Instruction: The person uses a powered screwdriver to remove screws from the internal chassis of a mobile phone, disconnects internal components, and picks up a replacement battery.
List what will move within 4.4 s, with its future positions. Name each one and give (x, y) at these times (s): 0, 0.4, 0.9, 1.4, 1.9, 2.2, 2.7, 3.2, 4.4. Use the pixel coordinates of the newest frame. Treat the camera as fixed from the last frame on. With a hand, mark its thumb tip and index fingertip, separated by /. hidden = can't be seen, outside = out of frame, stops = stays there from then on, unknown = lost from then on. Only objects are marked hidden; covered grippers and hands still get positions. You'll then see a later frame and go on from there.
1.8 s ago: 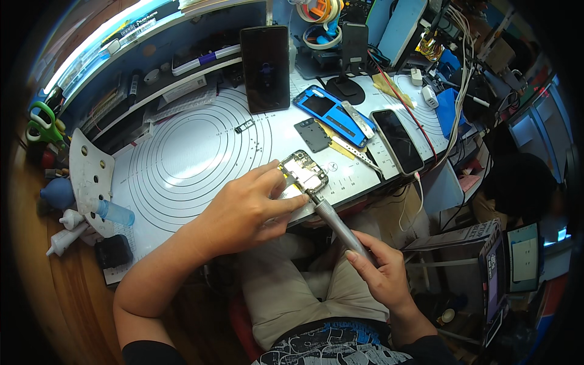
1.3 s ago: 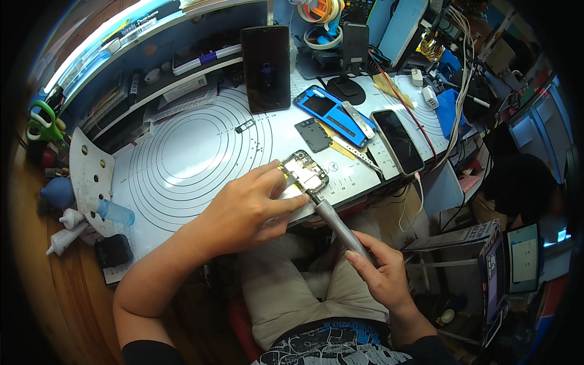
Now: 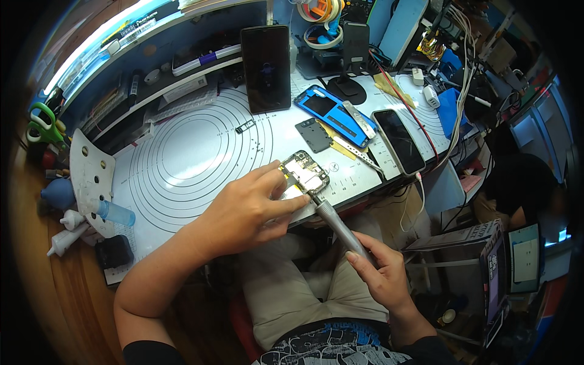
opened smartphone with exposed internals: (290, 186) (289, 188) (289, 187) (288, 189) (279, 186) (246, 143) (232, 143) (237, 140) (272, 193)
silver cordless pen-shaped tool: (342, 230) (342, 230) (341, 231) (358, 223) (375, 222) (380, 220) (377, 218) (380, 217) (386, 242)
left hand: (278, 217)/(306, 200) (277, 217)/(308, 201) (276, 218)/(308, 200) (279, 220)/(303, 194) (278, 210)/(277, 157) (231, 141)/(251, 122) (200, 123)/(262, 116) (202, 126)/(265, 118) (274, 136)/(254, 90)
right hand: (351, 255)/(352, 233) (350, 255)/(351, 234) (349, 256)/(346, 238) (361, 250)/(359, 229) (375, 248)/(375, 227) (380, 247)/(380, 226) (378, 246)/(378, 226) (384, 244)/(379, 226) (387, 267)/(385, 250)

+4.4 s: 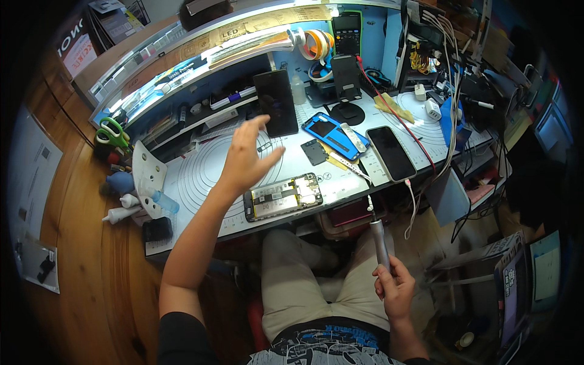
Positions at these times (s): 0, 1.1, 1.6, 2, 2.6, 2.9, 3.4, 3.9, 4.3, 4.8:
silver cordless pen-shaped tool: (381, 245) (374, 259) (370, 260) (369, 260) (368, 259) (368, 258) (371, 258) (372, 258) (374, 258) (371, 253)
left hand: (281, 153)/(266, 120) (275, 113)/(251, 102) (273, 95)/(266, 99) (250, 100)/(248, 106) (245, 129)/(242, 126) (279, 138)/(259, 118) (284, 140)/(265, 122) (283, 138)/(264, 122) (265, 142)/(252, 119) (284, 179)/(280, 164)
right hand: (380, 269)/(381, 254) (376, 282)/(377, 266) (373, 283)/(375, 267) unknown

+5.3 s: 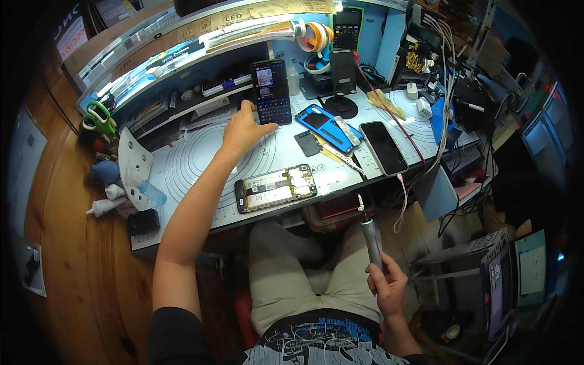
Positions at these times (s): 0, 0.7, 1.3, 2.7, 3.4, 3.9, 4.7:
silver cordless pen-shaped tool: (373, 245) (425, 164) (410, 147) (406, 150) stops
metal tweezers: (343, 157) (343, 157) (343, 157) (308, 206) (306, 206) (309, 198) (292, 177)
left hand: (275, 127)/(252, 109) (258, 144)/(254, 131) (272, 204)/(268, 170) (273, 181)/(275, 177) (275, 187)/(280, 176) stops
right hand: (372, 268)/(374, 251) (426, 181)/(434, 166) (414, 157)/(418, 145) (302, 203)/(295, 187) (293, 197)/(287, 185) (295, 190)/(295, 180) (295, 185)/(290, 178)

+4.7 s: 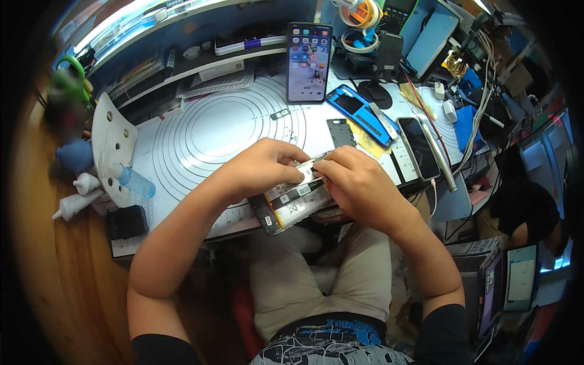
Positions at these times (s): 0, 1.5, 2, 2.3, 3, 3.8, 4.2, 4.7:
opened smartphone with exposed internals: (297, 191) (305, 192) (300, 193) (304, 191) (294, 188) (289, 185) (285, 186) (290, 188)
silver cordless pen-shaped tool: (439, 155) (439, 155) (439, 155) (439, 155) (439, 155) (439, 155) (433, 149) (455, 155)
metal tweezers: (327, 172) (356, 156) (318, 179) (334, 153) (341, 144) (443, 124) hidden hidden
left hand: (302, 180)/(306, 165) (304, 178)/(309, 165) (302, 179)/(306, 163) (304, 178)/(309, 164) (293, 175)/(313, 148) (298, 160)/(299, 159) (294, 161)/(296, 160) (296, 165)/(302, 160)
right hand: (330, 182)/(326, 173) (349, 154)/(344, 147) (326, 179)/(324, 170) (331, 163)/(332, 156) (326, 154)/(323, 155) (440, 126)/(440, 123) (435, 162)/(440, 162) (451, 171)/(451, 163)

